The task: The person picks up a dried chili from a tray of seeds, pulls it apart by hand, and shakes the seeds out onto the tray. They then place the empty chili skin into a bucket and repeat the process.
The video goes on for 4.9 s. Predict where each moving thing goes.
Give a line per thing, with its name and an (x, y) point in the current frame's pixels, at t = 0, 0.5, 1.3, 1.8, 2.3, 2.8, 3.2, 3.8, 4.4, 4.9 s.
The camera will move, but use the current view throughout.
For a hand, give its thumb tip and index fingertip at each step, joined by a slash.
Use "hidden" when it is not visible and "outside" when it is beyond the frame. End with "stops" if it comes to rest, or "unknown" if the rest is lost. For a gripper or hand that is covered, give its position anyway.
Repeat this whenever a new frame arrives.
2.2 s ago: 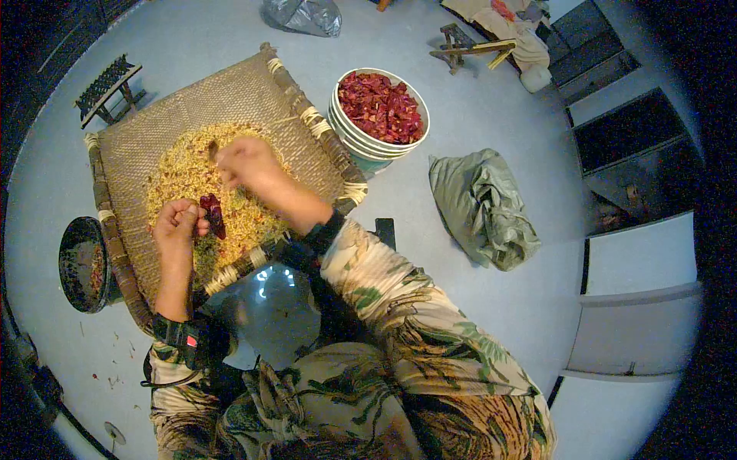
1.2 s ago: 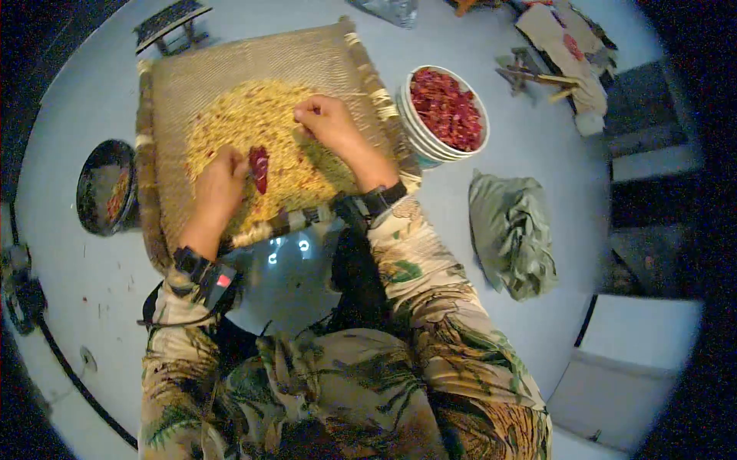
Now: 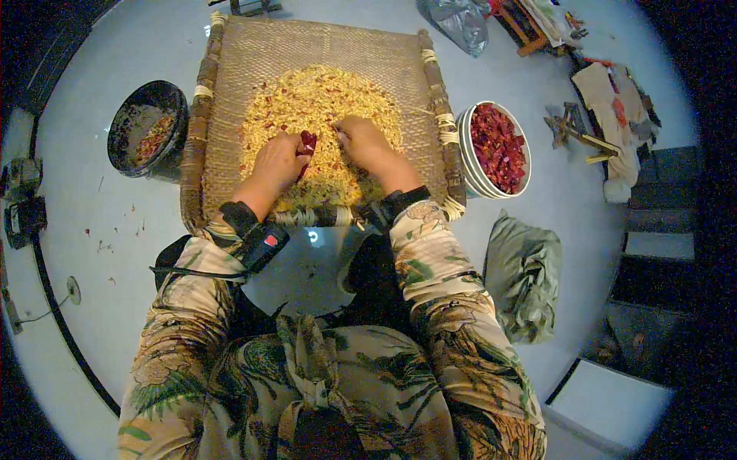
large dried red chili: (306, 144) (307, 138) (318, 131) (317, 146) (307, 132) (313, 126) (305, 114) (309, 113) (308, 114) (304, 121)
left hand: (305, 158)/(297, 150) (303, 147)/(296, 142) (311, 125)/(300, 117) (312, 137)/(308, 131) (304, 121)/(299, 115) (315, 132)/(308, 124) (308, 120)/(301, 116) (303, 110)/(303, 105) (300, 105)/(300, 97) (296, 111)/(295, 107)
right hand: (338, 134)/(339, 128) (353, 111)/(359, 116) (325, 122)/(323, 120) (321, 132)/(323, 136) (313, 129)/(312, 129) (317, 125)/(318, 130) (311, 133)/(307, 130) (311, 128)/(306, 126) (311, 128)/(304, 126) (307, 136)/(301, 131)

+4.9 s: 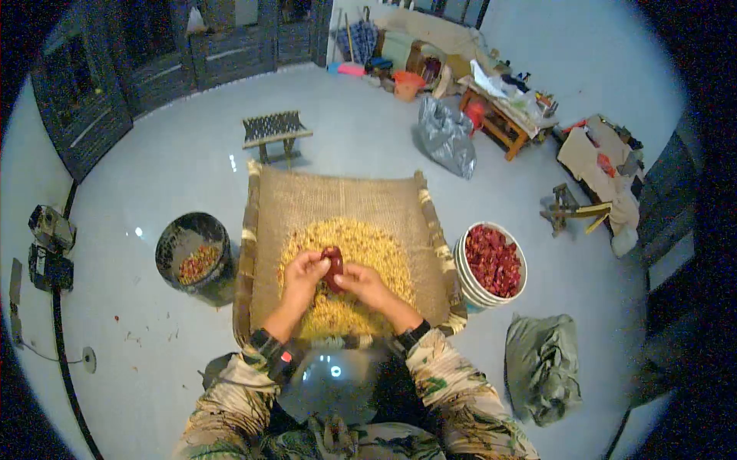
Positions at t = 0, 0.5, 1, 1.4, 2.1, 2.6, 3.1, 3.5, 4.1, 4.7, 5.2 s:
large dried red chili: (333, 268) (327, 274) (327, 277) (318, 296) (314, 296) (318, 298) (319, 302) (322, 297) (316, 304) stops
left hand: (327, 262)/(326, 258) (322, 268)/(320, 264) (321, 275)/(320, 269) (308, 291)/(311, 289) (301, 289)/(308, 292) (310, 295)/(314, 293) (310, 296)/(315, 292) (311, 298)/(314, 288) (309, 295)/(312, 296) (315, 300)/(317, 301) (313, 297)/(316, 302)
right hand: (336, 279)/(330, 276) (331, 286)/(326, 284) (330, 287)/(327, 287) (323, 303)/(321, 305) (323, 302)/(315, 306) (328, 303)/(320, 307) (321, 309)/(318, 312) (320, 310)/(318, 305) (316, 318)/(313, 310) (312, 316)/(308, 312) (317, 309)/(316, 317)

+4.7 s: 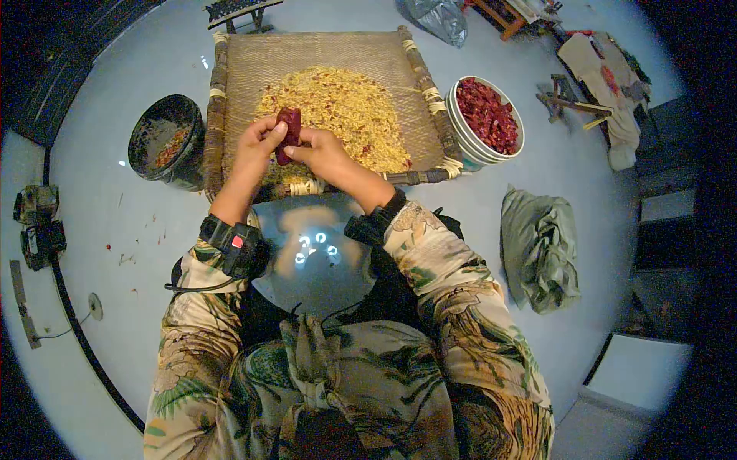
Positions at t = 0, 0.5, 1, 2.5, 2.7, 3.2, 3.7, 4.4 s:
large dried red chili: (288, 135) (286, 129) (285, 130) (279, 127) (285, 128) (303, 124) (308, 126) (313, 128)
left hand: (285, 126)/(288, 129) (282, 120)/(287, 128) (280, 124)/(285, 130) (279, 122)/(285, 119) (286, 124)/(291, 121) (303, 117)/(308, 115) (313, 123)/(316, 121) (315, 124)/(319, 127)
right hand: (284, 150)/(280, 147) (290, 140)/(290, 151) (291, 140)/(288, 149) (484, 72)/outside (492, 64)/outside (509, 77)/outside (492, 66)/outside (493, 70)/outside

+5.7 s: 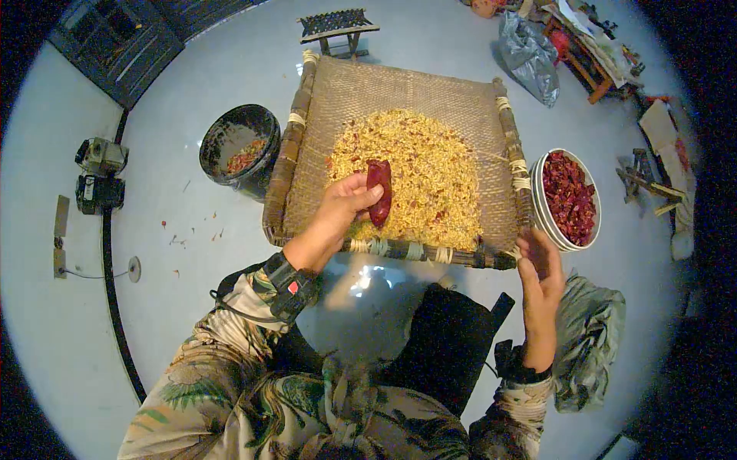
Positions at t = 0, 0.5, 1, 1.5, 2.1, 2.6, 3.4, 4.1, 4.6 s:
large dried red chili: (379, 193) (385, 198) (394, 199) (404, 184) (422, 183) (417, 184) (423, 183) (424, 173) (408, 152)
left hand: (381, 189)/(386, 185) (389, 194)/(396, 195) (400, 187)/(405, 191) (408, 176)/(411, 177) (425, 174)/(426, 178) (420, 174)/(421, 179) (426, 175)/(428, 180) (427, 163)/(429, 166) (410, 164)/(413, 165)
right hand: (523, 260)/(534, 234) (520, 310)/(519, 313) (483, 321)/(488, 328) (488, 313)/(492, 322) (493, 310)/(511, 312) (501, 307)/(499, 313) (487, 330)/(503, 330) (501, 290)/(501, 288) (413, 160)/(445, 135)

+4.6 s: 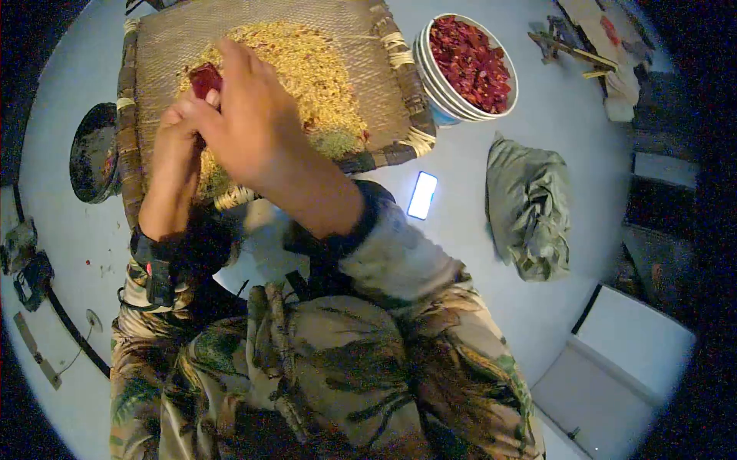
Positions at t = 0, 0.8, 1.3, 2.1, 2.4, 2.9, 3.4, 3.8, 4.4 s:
large dried red chili: (206, 85) (223, 104) (201, 101) (199, 83) (209, 68) (203, 74) (199, 76) (200, 80) (190, 100)
left hand: (213, 97)/(220, 96) (219, 108)/(225, 111) (198, 107)/(207, 114) (201, 108)/(208, 111) (216, 108)/(222, 98) (207, 116)/(212, 110) (202, 104)/(212, 108) (192, 104)/(212, 107) (186, 111)/(204, 111)
right hand: (194, 99)/(233, 45) (213, 71)/(216, 82) (201, 74)/(198, 96) (198, 74)/(198, 92) (214, 64)/(217, 84) (206, 75)/(207, 92) (202, 69)/(200, 80) (211, 66)/(198, 81) (195, 89)/(183, 103)

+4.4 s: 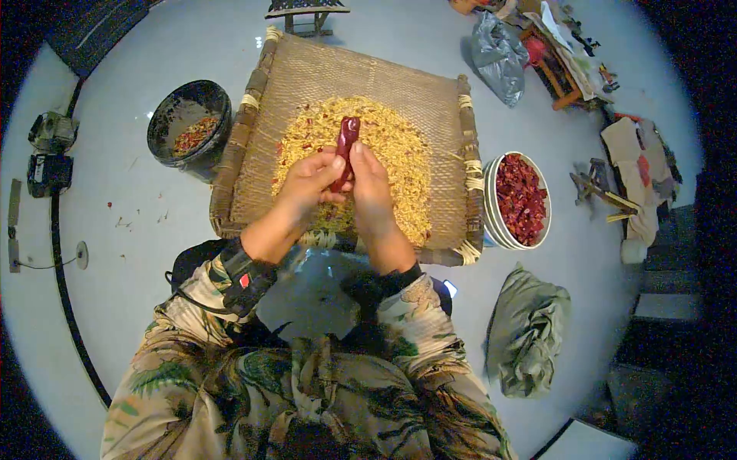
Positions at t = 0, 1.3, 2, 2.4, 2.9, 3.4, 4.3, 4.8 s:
large dried red chili: (346, 152) (340, 159) (374, 167) (364, 189) hidden hidden (328, 185) (314, 191)
left hand: (341, 159)/(348, 166) (340, 173)/(343, 176) (345, 194)/(353, 192) (350, 189)/(345, 160) (370, 186)/(357, 162) (256, 196)/(264, 192) (334, 194)/(330, 177) (320, 190)/(318, 175)
right hand: (358, 148)/(336, 149) (332, 155)/(323, 160) (360, 169)/(362, 158) (340, 184)/(348, 171) (329, 194)/(341, 180) (332, 188)/(342, 174) (315, 200)/(325, 172) (316, 206)/(319, 198)

